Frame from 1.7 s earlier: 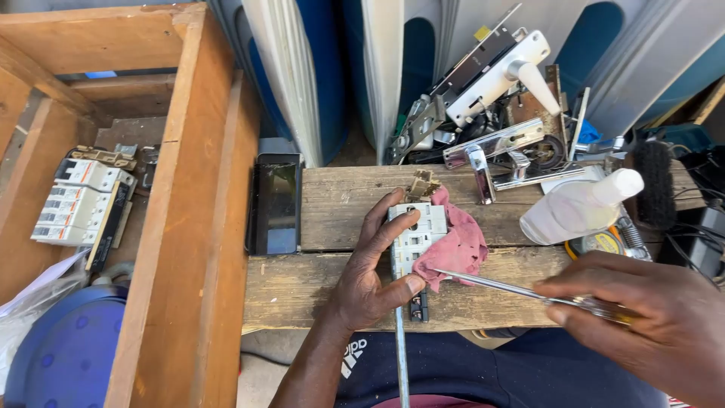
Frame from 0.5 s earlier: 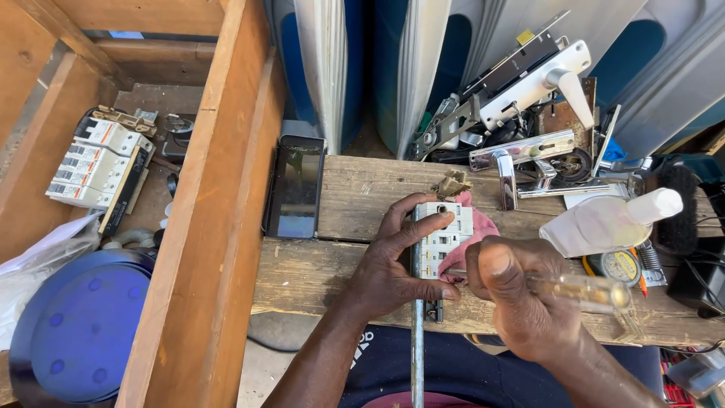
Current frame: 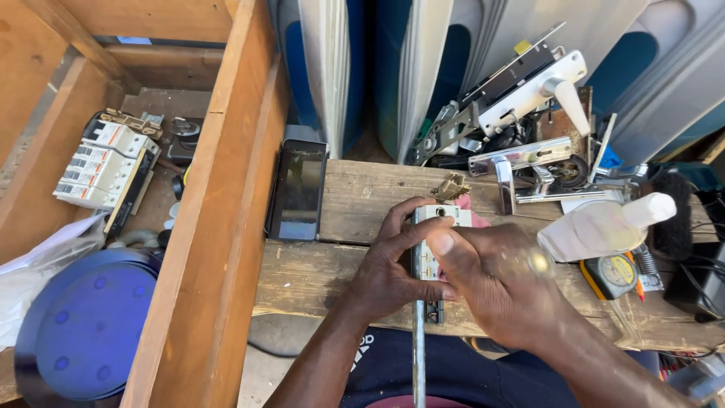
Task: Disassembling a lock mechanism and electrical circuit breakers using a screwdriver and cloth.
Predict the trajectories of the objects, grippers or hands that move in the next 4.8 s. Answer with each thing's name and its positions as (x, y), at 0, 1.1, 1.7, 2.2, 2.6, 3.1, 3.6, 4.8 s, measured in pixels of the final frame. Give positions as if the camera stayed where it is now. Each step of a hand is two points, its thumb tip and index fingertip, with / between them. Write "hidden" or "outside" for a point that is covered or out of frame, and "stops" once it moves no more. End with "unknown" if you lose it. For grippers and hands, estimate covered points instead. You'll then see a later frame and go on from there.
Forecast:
white circuit breaker block on a long metal rail: (435, 236) (442, 243) (442, 241) (444, 244) (451, 242) (449, 245) (451, 246) (419, 250)
clear-handled screwdriver: (521, 263) (590, 241) (504, 349) (570, 204) (539, 313) (528, 272) (498, 290) (518, 295)
pink cloth: (471, 215) (484, 251) (485, 245) (481, 261) (489, 242) (487, 240) (497, 231) (481, 248)
left hand: (451, 292)/(449, 224) (450, 303)/(450, 231) (448, 294)/(448, 228) (448, 303)/(449, 230) (457, 302)/(452, 227) (462, 296)/(454, 224) (460, 289)/(455, 222) (429, 292)/(400, 200)
right hand: (439, 238)/(463, 287) (557, 203)/(552, 263) (445, 311)/(474, 329) (531, 161)/(546, 229) (468, 292)/(470, 279) (489, 250)/(484, 260) (465, 282)/(466, 286) (507, 285)/(501, 278)

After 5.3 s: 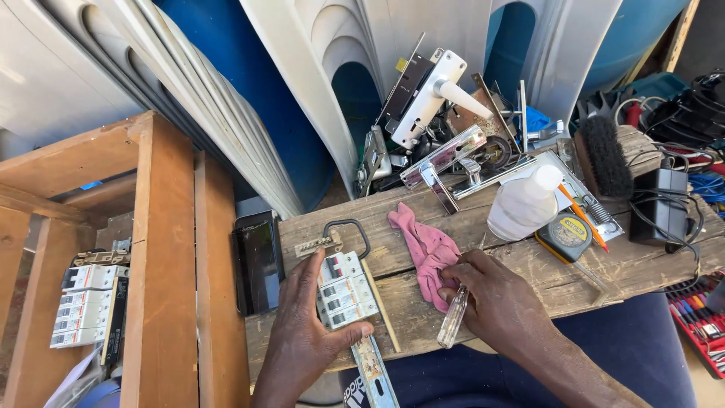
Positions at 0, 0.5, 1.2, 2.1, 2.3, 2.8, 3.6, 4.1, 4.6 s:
white circuit breaker block on a long metal rail: (346, 291) (353, 280) (365, 285) (356, 289) stops
clear-handled screwdriver: (462, 295) (466, 295) (478, 293) (420, 329) (408, 290) (440, 301) (458, 248) (449, 254) (389, 270)
pink cloth: (429, 255) (432, 254) (435, 252) (430, 253) (428, 243) (417, 251) (392, 283) (389, 285) (383, 234)
left hand: (372, 323)/(323, 248) (375, 318)/(321, 249) (383, 322)/(335, 255) (377, 322)/(335, 258) (374, 321)/(331, 255) (378, 325)/(330, 261) stops
right hand: (445, 289)/(446, 273) (445, 291)/(446, 277) (447, 283)/(443, 276) (389, 320)/(380, 303) (370, 294)/(364, 279) (393, 310)/(388, 295) (424, 241)/(438, 270) (413, 247)/(415, 278) (340, 267)/(379, 289)

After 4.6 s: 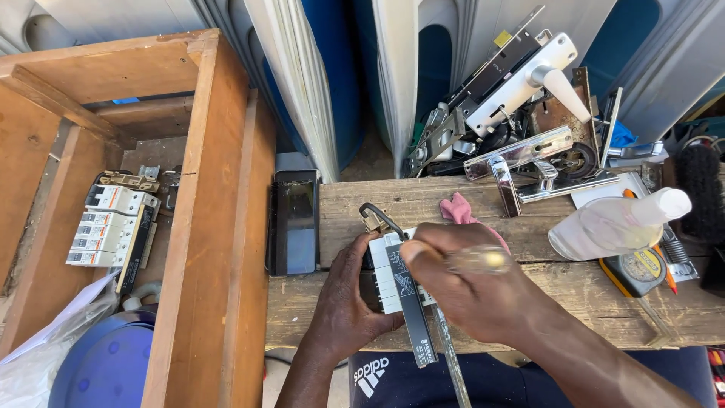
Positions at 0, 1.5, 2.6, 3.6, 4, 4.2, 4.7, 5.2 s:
clear-handled screwdriver: (462, 261) (476, 288) (524, 251) (517, 253) (465, 298) (463, 338) (453, 312) (458, 308)
pink cloth: (464, 220) (475, 234) (455, 288) (449, 265) (474, 235) (483, 246) (482, 240) (483, 239)
right hand: (406, 245)/(445, 279) (424, 266)/(454, 300) (466, 233)/(480, 284) (432, 242)/(463, 275) (421, 282)/(415, 273) (458, 316)/(420, 310) (417, 287)/(420, 286) (417, 288)/(415, 277)

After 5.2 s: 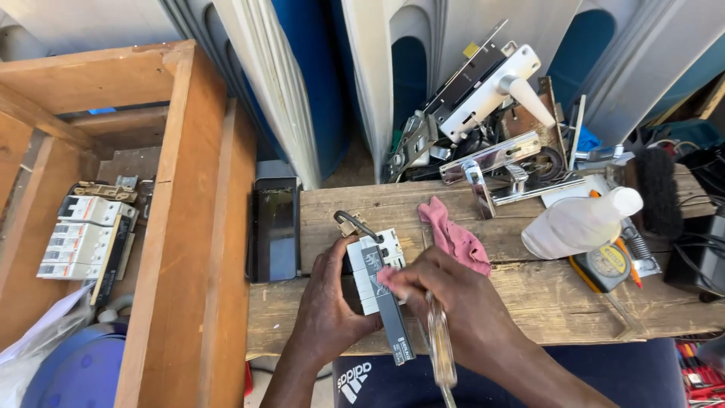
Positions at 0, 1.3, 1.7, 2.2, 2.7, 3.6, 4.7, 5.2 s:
white circuit breaker block on a long metal rail: (377, 271) (376, 272) (374, 270) (372, 269) (379, 271) (378, 271) (355, 270) (358, 270)
clear-handled screwdriver: (434, 308) (434, 312) (434, 310) (427, 297) (504, 317) (494, 309) (468, 287) (448, 273)
pink cloth: (457, 240) (455, 244) (456, 242) (458, 240) (455, 262) (455, 250) (444, 257) (425, 268)
left hand: (393, 315)/(354, 236) (394, 314)/(354, 236) (395, 309)/(349, 236) (393, 309)/(349, 237) (400, 313)/(349, 237) (400, 313)/(349, 237) (334, 288)/(355, 250) (351, 312)/(343, 296)
right hand: (394, 290)/(393, 280) (397, 288)/(403, 300) (395, 288)/(410, 302) (404, 277)/(408, 292) (460, 304)/(460, 298) (438, 300)/(440, 299) (443, 284)/(443, 276) (422, 256)/(422, 252)

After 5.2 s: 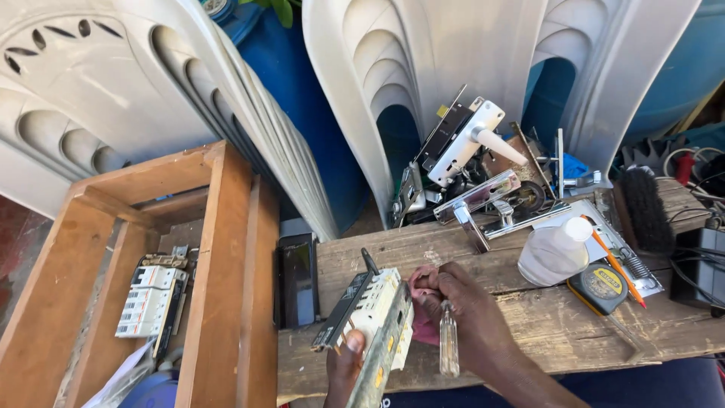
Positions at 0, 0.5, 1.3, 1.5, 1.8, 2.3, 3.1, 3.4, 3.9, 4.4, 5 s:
white circuit breaker block on a long metal rail: (376, 315) (348, 342) (60, 264) (105, 229) (145, 225) (144, 225) (156, 222) (128, 224) (114, 231) (94, 222) (135, 232)
clear-handled screwdriver: (446, 311) (443, 305) (368, 208) (255, 224) (180, 212) (198, 206) (185, 214) (182, 214) (138, 190) (161, 164) (183, 178)
left hand: (372, 356)/(366, 341) (367, 355)/(303, 307) (43, 248)/(2, 246) (102, 213)/(40, 221) (140, 208)/(97, 221) (137, 211)/(106, 220) (148, 205)/(128, 215) (97, 201)/(112, 215) (90, 213)/(104, 228) (92, 210)/(84, 225) (143, 225)/(116, 234)
right hand: (421, 298)/(422, 293) (444, 310)/(434, 288) (359, 237)/(353, 201) (245, 254)/(247, 228) (173, 227)/(168, 219) (196, 219)/(184, 214) (185, 229)/(177, 227) (179, 226)/(173, 226) (102, 212)/(144, 201) (147, 182)/(161, 161) (185, 187)/(187, 178)

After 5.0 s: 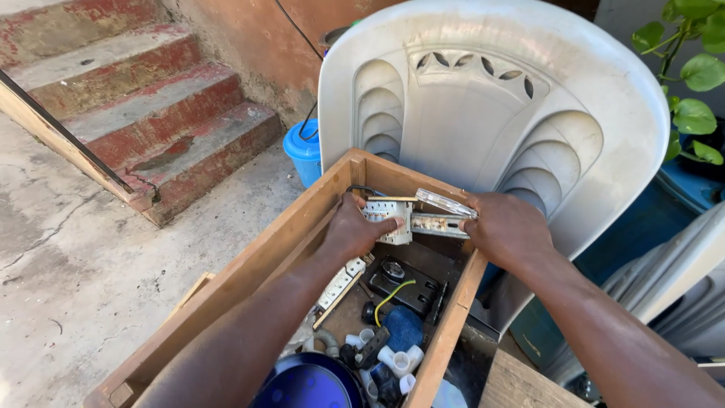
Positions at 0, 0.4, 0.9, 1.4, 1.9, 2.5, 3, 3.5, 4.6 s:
white circuit breaker block on a long metal rail: (389, 220) (387, 221) (388, 221) (387, 235) (381, 231) (379, 231) (381, 237) (390, 236) (378, 238)
clear-handled screwdriver: (467, 213) (465, 216) (473, 214) (422, 238) (423, 224) (419, 227) (422, 234) (429, 248) (427, 225)
left hand: (400, 221)/(363, 205) (356, 214)/(355, 204) (349, 278)/(347, 240) (341, 258)/(336, 247) (346, 246)/(342, 237) (368, 275)/(350, 256) (362, 238)/(348, 235) (362, 234)/(370, 220) (354, 233)/(364, 226)
right hand: (466, 223)/(464, 213) (466, 222)/(468, 220) (465, 222)/(468, 222) (434, 232)/(445, 226) (430, 226)/(438, 227) (425, 231)/(433, 229) (438, 237)/(441, 240) (449, 245)/(457, 252) (430, 232)/(436, 233)

